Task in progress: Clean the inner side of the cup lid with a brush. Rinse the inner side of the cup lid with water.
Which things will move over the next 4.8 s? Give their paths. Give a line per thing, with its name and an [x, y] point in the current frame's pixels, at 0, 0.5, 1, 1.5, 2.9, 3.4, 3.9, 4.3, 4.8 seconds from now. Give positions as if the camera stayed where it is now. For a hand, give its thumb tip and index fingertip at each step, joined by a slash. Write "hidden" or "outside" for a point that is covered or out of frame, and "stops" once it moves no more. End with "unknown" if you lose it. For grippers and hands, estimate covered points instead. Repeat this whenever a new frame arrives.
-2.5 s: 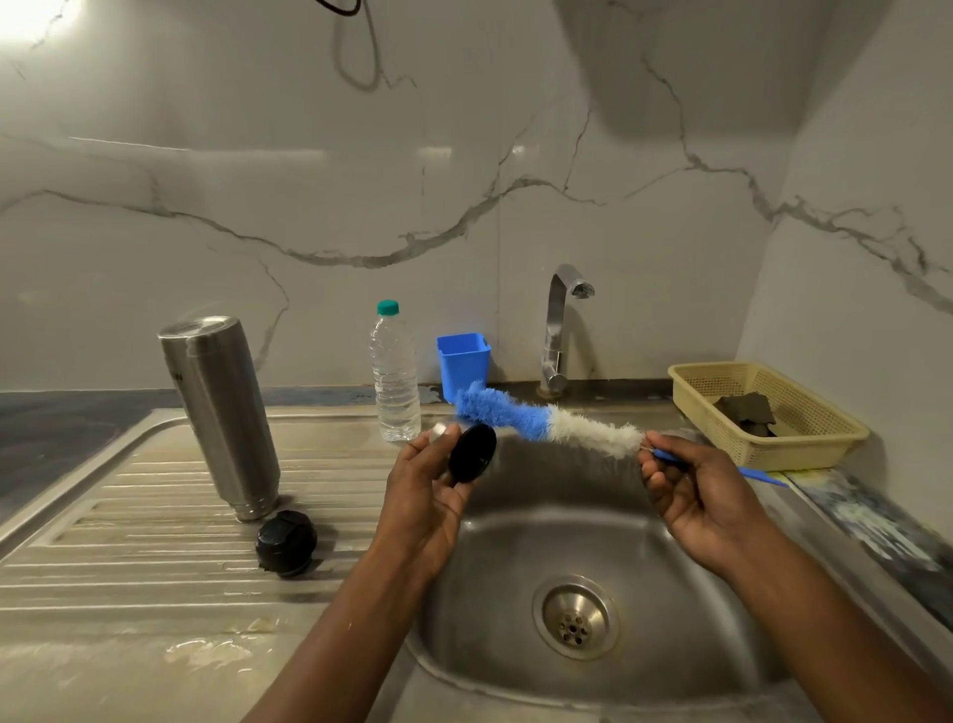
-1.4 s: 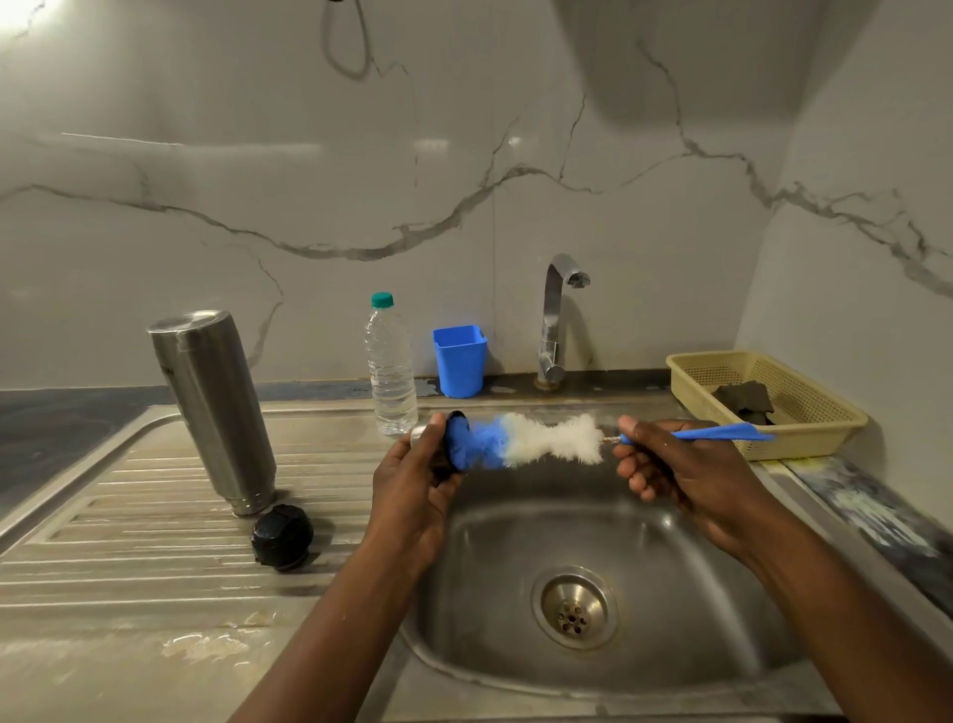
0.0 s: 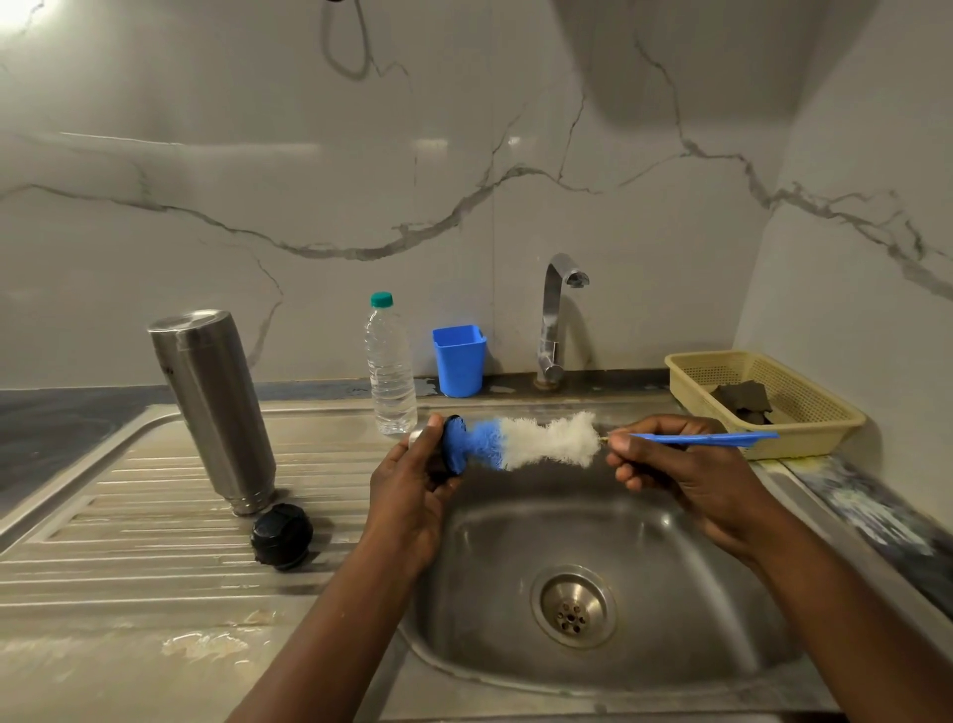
steel cup lid with black interior: [444, 446] [439, 445] [444, 442] [447, 448] [444, 446] [446, 444] [444, 446] [478, 441] [566, 388]
blue and white bottle brush: [588, 440] [591, 435] [591, 439] [599, 432] [498, 230] [473, 296] [481, 293] stops
left hand: [440, 422]/[447, 426] [436, 422]/[443, 429] [437, 421]/[446, 427] [445, 425]/[451, 431] [434, 422]/[441, 430] [437, 423]/[443, 432] [434, 424]/[441, 433] [489, 416]/[484, 424] [525, 349]/[518, 352]
right hand: [621, 443]/[609, 444] [628, 436]/[614, 436] [628, 413]/[620, 456] [642, 402]/[634, 448] [505, 195]/[515, 191] [462, 270]/[476, 258] [489, 224]/[511, 221] [515, 433]/[513, 364] [552, 400]/[577, 378]

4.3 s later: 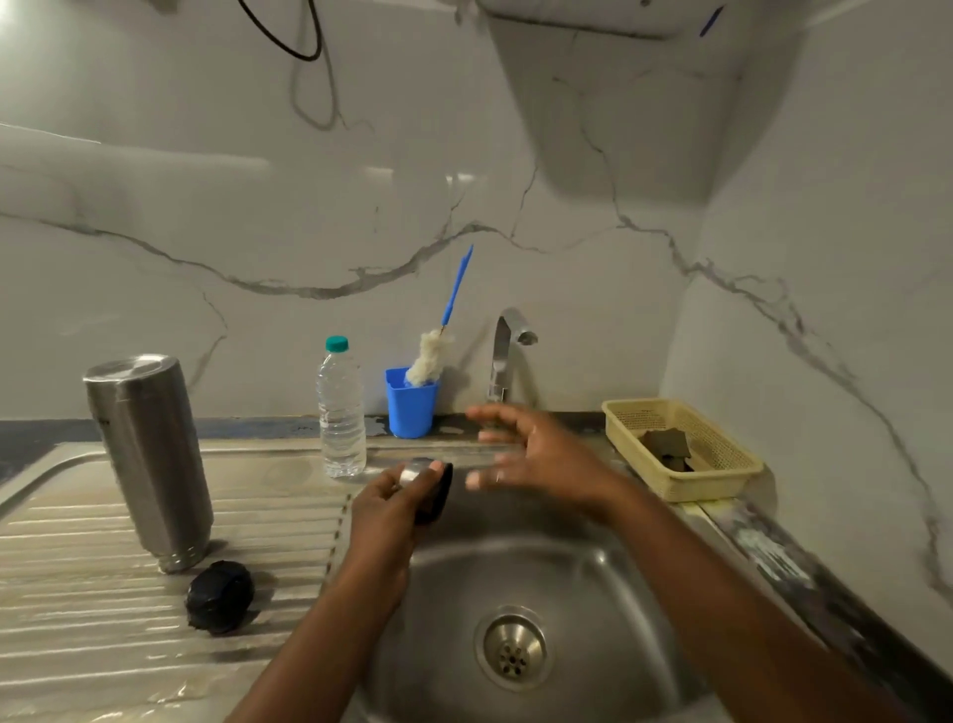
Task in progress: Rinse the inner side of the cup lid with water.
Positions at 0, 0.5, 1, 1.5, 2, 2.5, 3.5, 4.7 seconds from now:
steel cup lid with black interior: [430, 490] [514, 436] [527, 440] [524, 455] [518, 475] [520, 471] [520, 474] [504, 481]
left hand: [442, 466]/[436, 472] [476, 397]/[469, 399] [502, 388]/[505, 391] [487, 392]/[485, 397] [500, 462]/[511, 467] [506, 448]/[503, 472] [504, 490]/[511, 472] [472, 498]/[495, 489]
right hand: [467, 486]/[467, 417] [501, 449]/[524, 426] [515, 443]/[531, 431] [506, 458]/[527, 437] [499, 473]/[514, 449] [497, 479]/[510, 446] [509, 459]/[523, 453] [491, 480]/[506, 465]

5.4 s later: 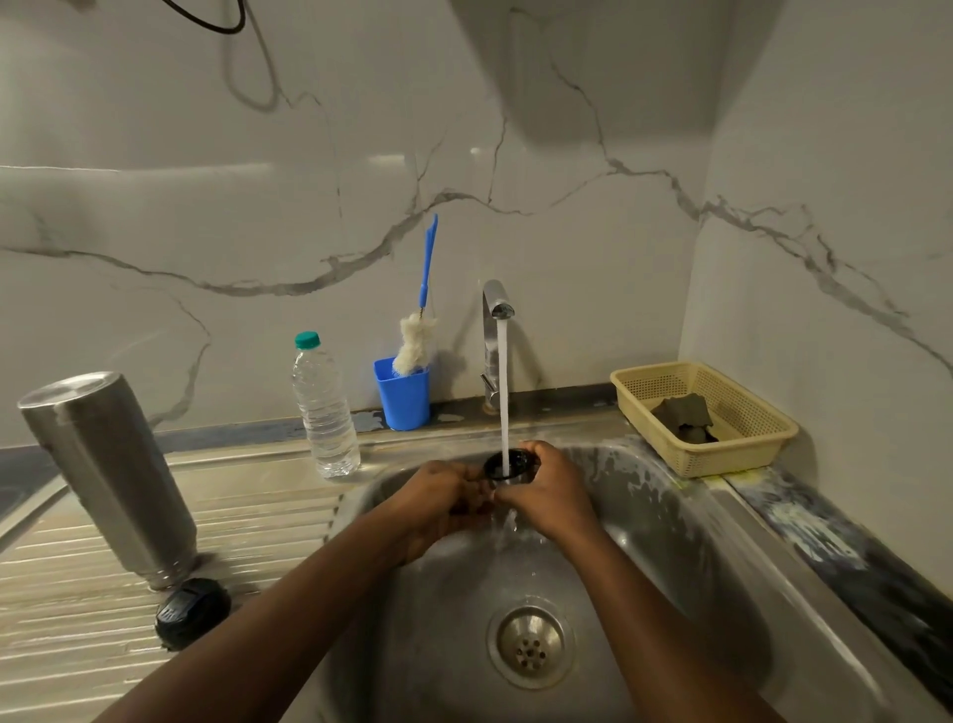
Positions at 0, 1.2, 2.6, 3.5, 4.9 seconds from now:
steel cup lid with black interior: [509, 471] [514, 481] [463, 471] [281, 508] [287, 514]
stainless steel thermos: [113, 477] [113, 477] [113, 477] [113, 477] [200, 385]
left hand: [472, 497]/[494, 487] [469, 407]/[469, 390] [397, 543]/[407, 532] [234, 576]/[240, 582] [262, 430]/[211, 387]
right hand: [490, 492]/[509, 450] [496, 498]/[508, 460] [445, 478]/[471, 454] [260, 533]/[276, 474] [354, 484]/[365, 442]

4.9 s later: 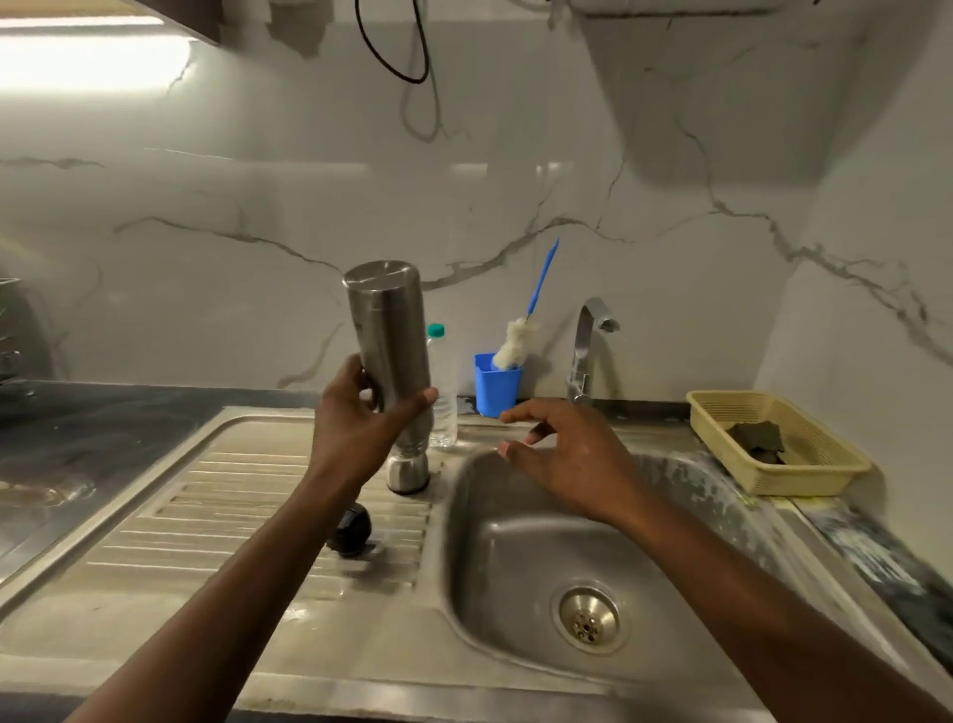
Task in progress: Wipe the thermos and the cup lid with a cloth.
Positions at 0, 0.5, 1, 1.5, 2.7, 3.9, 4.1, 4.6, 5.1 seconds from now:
stainless steel thermos: [392, 355] [543, 448] [533, 459] [541, 468] [545, 469] [525, 453] [540, 459] [484, 425] [470, 420]
olive green cloth: [756, 441] [759, 444] [761, 446] [737, 366] [540, 385] [546, 427] [573, 438] [559, 492] [549, 484]
left hand: [432, 393]/[394, 357] [578, 486]/[549, 448] [568, 493]/[538, 454] [575, 499]/[541, 455] [574, 499]/[544, 451] [548, 468]/[536, 440] [563, 472]/[548, 441] [508, 431]/[493, 417] [495, 429]/[485, 419]
right hand: [496, 444]/[500, 415] [700, 404]/[692, 398] [729, 443]/[770, 430] [754, 339]/[762, 337] [524, 391]/[521, 371] [557, 449]/[543, 420] [579, 440]/[557, 429] [556, 479]/[541, 463] [547, 466]/[534, 472]

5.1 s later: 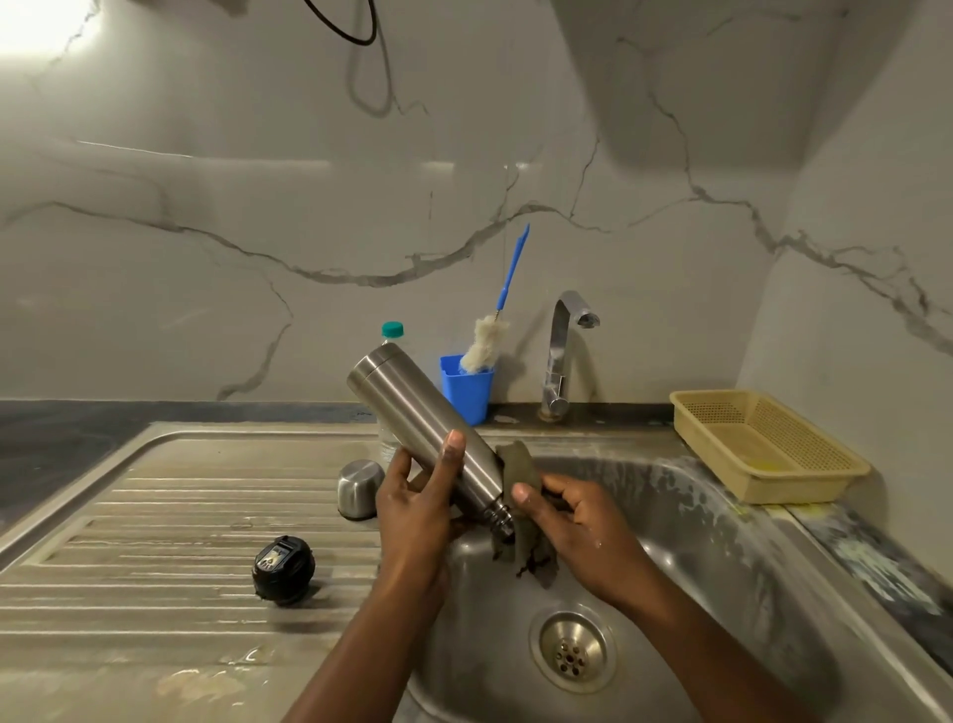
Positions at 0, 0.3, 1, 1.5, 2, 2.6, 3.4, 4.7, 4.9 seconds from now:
stainless steel thermos: [429, 434] [463, 454] [525, 479] [535, 490] [541, 503] [485, 471] [448, 455] [455, 463] [480, 473]
olive green cloth: [523, 507] [509, 468] [552, 434] [551, 424] [597, 417] [508, 472] [512, 495] [525, 490] [519, 466]
left hand: [459, 443]/[447, 431] [486, 458]/[473, 441] [519, 474]/[532, 470] [528, 484]/[526, 447] [527, 499]/[535, 464] [467, 461]/[494, 462] [466, 464]/[463, 453] [474, 457]/[462, 457] [494, 471]/[479, 458]
right hand: [520, 486]/[506, 492] [511, 495]/[498, 454] [544, 454]/[533, 423] [547, 452]/[555, 397] [595, 398]/[574, 378] [505, 503]/[502, 446] [509, 524]/[499, 469] [518, 508]/[510, 470] [518, 482]/[502, 455]

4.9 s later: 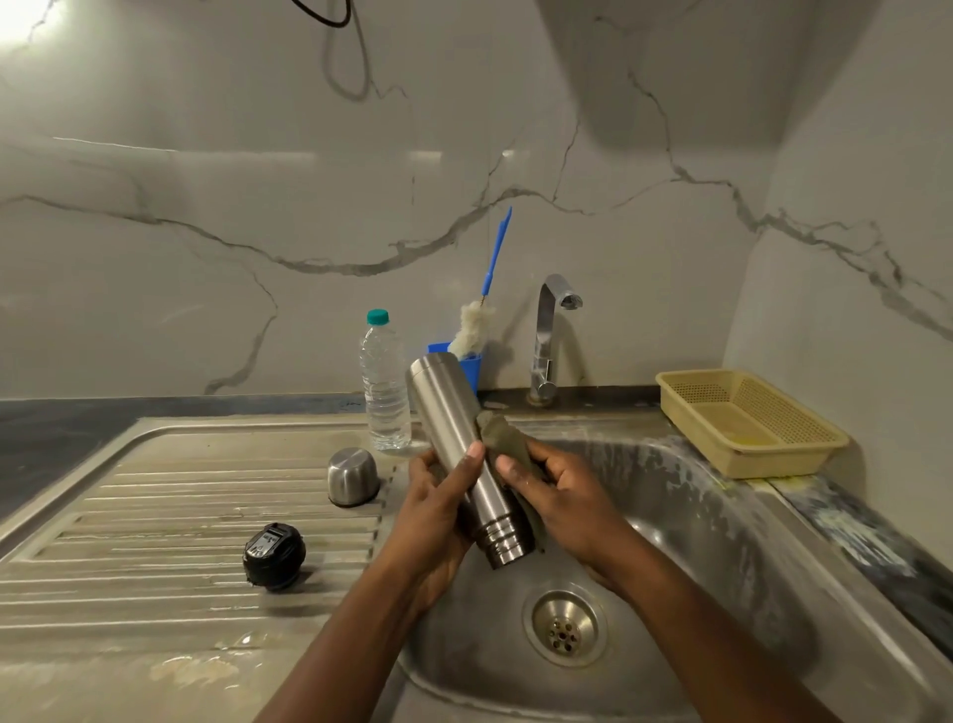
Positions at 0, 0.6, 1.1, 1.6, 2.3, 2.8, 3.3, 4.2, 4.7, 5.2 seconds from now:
stainless steel thermos: [468, 455] [501, 464] [534, 487] [538, 495] [483, 451] [493, 451] [450, 441] stops
olive green cloth: [505, 446] [539, 447] [585, 390] [604, 425] [522, 447] [526, 445] [520, 487] [534, 487] [516, 463] [537, 474]
left hand: [481, 452]/[466, 441] [501, 470]/[498, 435] [528, 510]/[510, 437] [541, 525]/[522, 440] [474, 459]/[478, 430] [486, 463]/[485, 438] [459, 453]/[456, 440] [459, 440]/[454, 434] [470, 450]/[462, 440] [463, 450]/[442, 428]
right hand: [503, 462]/[487, 436] [534, 437]/[526, 417] [579, 384]/[561, 377] [589, 389]/[577, 415] [515, 452]/[502, 441] [514, 455]/[514, 403] [504, 498]/[492, 449] [528, 496]/[511, 453] [504, 477]/[490, 432] [523, 475]/[509, 446]

